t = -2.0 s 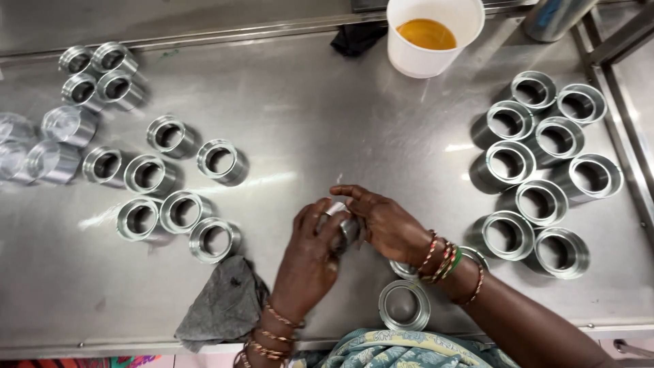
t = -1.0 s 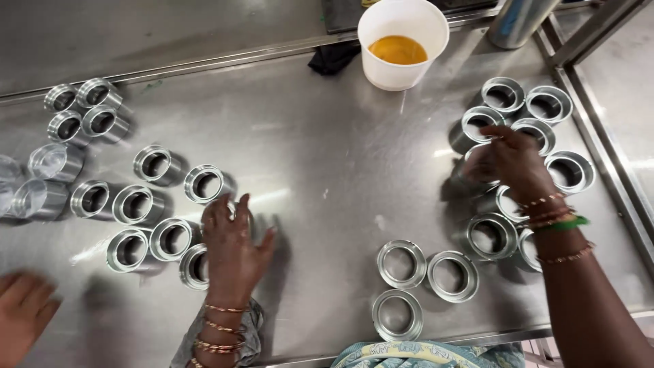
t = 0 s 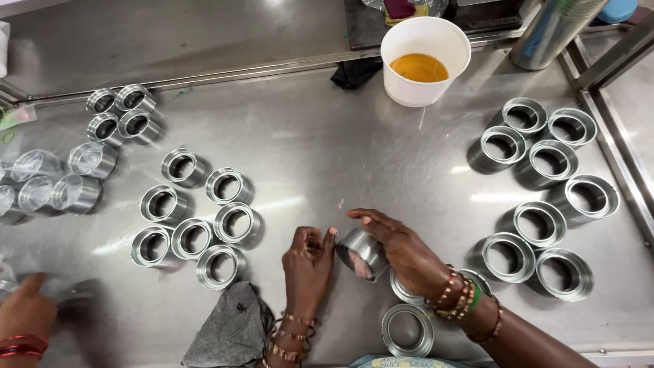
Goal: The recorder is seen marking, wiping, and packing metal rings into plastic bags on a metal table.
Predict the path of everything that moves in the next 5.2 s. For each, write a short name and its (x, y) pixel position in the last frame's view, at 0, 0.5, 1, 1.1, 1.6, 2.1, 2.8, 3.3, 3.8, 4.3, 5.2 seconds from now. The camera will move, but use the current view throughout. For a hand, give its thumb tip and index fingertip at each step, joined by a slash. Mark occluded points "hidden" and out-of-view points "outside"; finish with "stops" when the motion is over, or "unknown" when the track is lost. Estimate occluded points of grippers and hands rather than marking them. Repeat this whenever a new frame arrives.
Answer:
small pink cloth: (360, 265) (379, 235) (431, 176) (394, 201) (434, 58) (423, 46) (416, 148) (400, 176) (386, 202) (425, 188) (357, 249)
metal ring: (235, 223) (235, 223) (202, 224) (193, 221) (186, 219) (172, 223) (188, 213) stops
metal ring: (362, 254) (339, 239) (252, 208) (244, 205) (241, 207) stops
metal ring: (502, 146) (502, 146) (474, 161) (425, 176) (326, 224) (326, 224) (330, 224) (337, 239) (312, 238) (242, 249) (242, 249)
metal ring: (523, 116) (523, 116) (523, 116) (523, 116) (523, 116) (523, 116) (523, 116) (523, 116) (523, 116) (451, 163) (366, 238)
metal ring: (225, 186) (225, 186) (217, 183) (206, 180) (198, 179) (190, 171) stops
left hand: (334, 244)/(330, 252) (354, 245)/(338, 214) (274, 217)/(243, 186) (267, 211)/(236, 182) (264, 216)/(233, 186) (263, 214)/(231, 185) (343, 252)/(319, 199) (357, 254)/(323, 223) (332, 254)/(308, 212) (373, 242)/(343, 191) (367, 260)/(356, 217)
right hand: (369, 226)/(351, 215) (389, 236)/(380, 205) (440, 150)/(425, 148) (399, 179)/(386, 170) (431, 44)/(438, 13) (420, 38)/(421, 32) (443, 119)/(414, 120) (345, 212)/(328, 208) (416, 182)/(390, 173) (423, 179)/(418, 161) (362, 209)/(345, 209)

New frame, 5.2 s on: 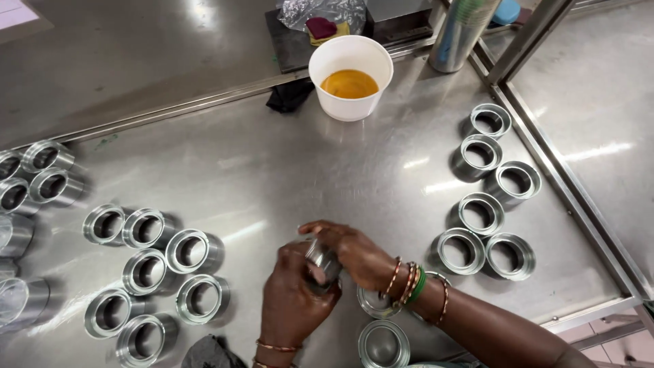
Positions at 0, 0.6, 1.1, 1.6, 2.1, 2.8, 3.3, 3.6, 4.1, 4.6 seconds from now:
small pink cloth: (318, 274) (424, 182) (361, 223) (299, 254) (295, 312) (466, 146) (339, 273) (311, 257) hidden hidden
metal ring: (190, 251) (190, 251) (124, 261) (114, 270) stops
metal ring: (201, 297) (201, 297) (113, 317) (99, 328) stops
metal ring: (322, 263) (269, 251) (183, 248) (163, 254) stops
metal ring: (480, 153) (480, 153) (390, 192) (237, 318) (269, 308) (219, 308) (138, 340) stops
metal ring: (489, 121) (489, 121) (489, 121) (489, 121) (489, 121) (498, 128) (341, 239) (272, 302) (293, 302) (288, 292)
left hand: (330, 283)/(312, 243) (291, 262)/(262, 221) (207, 252)/(167, 229) (277, 322)/(231, 284) (286, 323)/(286, 282) (247, 320)/(212, 276) (325, 299)/(287, 235) (295, 317)/(270, 267) (295, 293)/(280, 293) (312, 299)/(285, 263)
right hand: (315, 234)/(300, 236) (438, 164)/(422, 153) (362, 218)/(350, 197) (306, 241)/(292, 237) (285, 268)/(271, 271) (470, 126)/(469, 115) (342, 249)/(323, 243) (321, 242)/(306, 245) (293, 267)/(279, 275) (307, 266)/(295, 257)

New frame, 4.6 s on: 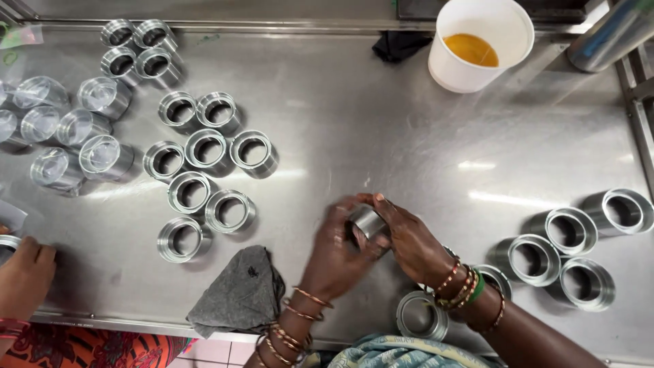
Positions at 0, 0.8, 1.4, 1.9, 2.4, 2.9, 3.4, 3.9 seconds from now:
small pink cloth: hidden (398, 212) (414, 218) (430, 223) (431, 277) (428, 243) (372, 260) (544, 294)
metal ring: (368, 225) (245, 191) stops
metal ring: hidden (383, 214) (379, 227) (339, 203) (283, 170) stops
metal ring: (490, 284) (490, 284) (490, 284) (490, 284) (434, 258) (407, 232) (392, 248) (274, 239)
left hand: (388, 240)/(366, 198) (391, 246)/(382, 186) (377, 233)/(373, 219) (358, 218)/(343, 183) (419, 288)/(419, 218) (391, 262)/(403, 218) (406, 265)/(383, 222) (326, 248)/(327, 206)
right hand: (384, 208)/(367, 197) (407, 190)/(393, 179) (404, 214)/(384, 203) (449, 228)/(427, 198) (445, 250)/(425, 246) (434, 225)/(416, 212) (399, 228)/(377, 221) (536, 264)/(517, 255)

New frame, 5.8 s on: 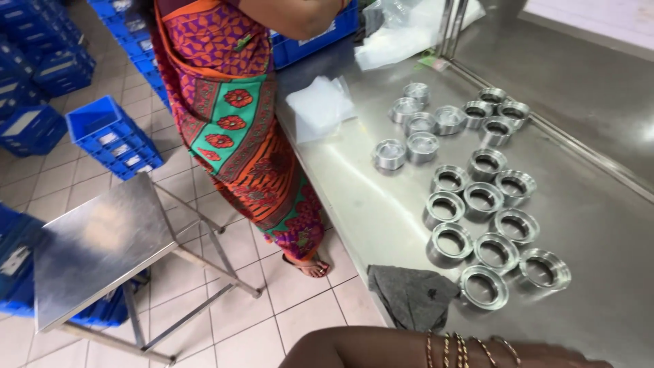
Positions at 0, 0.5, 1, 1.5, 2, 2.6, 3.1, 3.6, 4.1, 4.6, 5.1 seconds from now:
metal ring: (544, 270) (534, 256) (536, 238) (539, 218) stops
metal ring: hidden (529, 304) (524, 249) (530, 246) stops
metal ring: outside outside outside outside outside outside (539, 355) (490, 271) stops
metal ring: outside outside outside outside outside outside outside outside outside outside (556, 284)
left hand: outside/(580, 359) (529, 328)/(551, 292) (513, 268)/(537, 237) outside outside outside (485, 331)/(508, 294) outside outside outside outside

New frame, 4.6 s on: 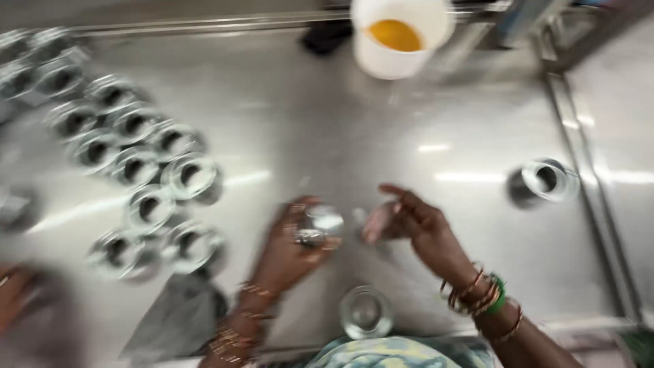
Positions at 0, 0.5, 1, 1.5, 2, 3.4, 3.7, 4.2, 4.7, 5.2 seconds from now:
small pink cloth: (379, 223) (437, 203) (384, 231) (326, 262) (340, 296) hidden (415, 162) (411, 113) stops
grey rag: (179, 317) (179, 317) (179, 317) (179, 317) (179, 317) (179, 317) (179, 317) (179, 317) (179, 317) (166, 337)
metal ring: (151, 209) (151, 209) (151, 209) (151, 209) (151, 209) (151, 209) (151, 209) (151, 209) (64, 222) (26, 232)
metal ring: (191, 176) (191, 176) (191, 176) (191, 176) (191, 176) (191, 176) (191, 176) (172, 184) (115, 165) (86, 170)
metal ring: (319, 226) (232, 190) (232, 190) (232, 190) (232, 190) (232, 190) (232, 190) (208, 164) (189, 143) (165, 139)
metal ring: (545, 181) (451, 203) (327, 237) (337, 248) (246, 247) (250, 242) (250, 242) (184, 238) (116, 213) (88, 218)
metal ring: (366, 313) (366, 313) (366, 313) (366, 313) (358, 291) (362, 232) (305, 219) (241, 220) (171, 182) (137, 178)
left hand: (332, 240)/(316, 198) (359, 239)/(335, 183) (316, 272)/(319, 229) (350, 273)/(323, 216) (305, 281)/(287, 220) (355, 219)/(349, 208) (320, 242)/(300, 191) (256, 242)/(236, 195) (189, 191)/(135, 140) (92, 283)/(46, 279)
right hand: (403, 208)/(388, 190) (458, 184)/(435, 177) (341, 219)/(319, 218) (351, 227)/(333, 216) (348, 271)/(323, 273) (380, 217)/(363, 199) (429, 141)/(417, 132) (200, 152)/(210, 120) (117, 132)/(125, 102) (164, 339)/(146, 319)

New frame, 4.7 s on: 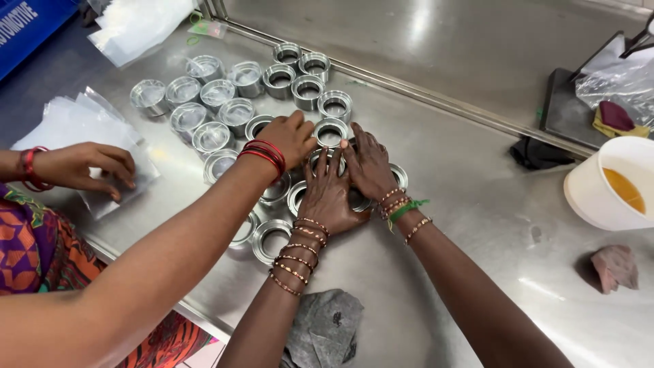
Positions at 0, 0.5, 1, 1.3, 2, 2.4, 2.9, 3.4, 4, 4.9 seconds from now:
grey rag: (325, 329) (305, 333) (446, 229) (461, 251) (476, 335) outside (475, 255) (508, 154) (498, 142) (498, 142)
left hand: (369, 215)/(355, 154) (304, 258)/(285, 236) (316, 298)/(299, 278) (385, 302)/(363, 277) outside/(468, 303) outside outside/(480, 322) (407, 361)/(388, 300) (355, 270)/(338, 244) (227, 70)/(199, 65)
right hand: (346, 142)/(357, 121) (305, 335)/(296, 306) (411, 247)/(402, 219) (466, 244)/(456, 220) unknown

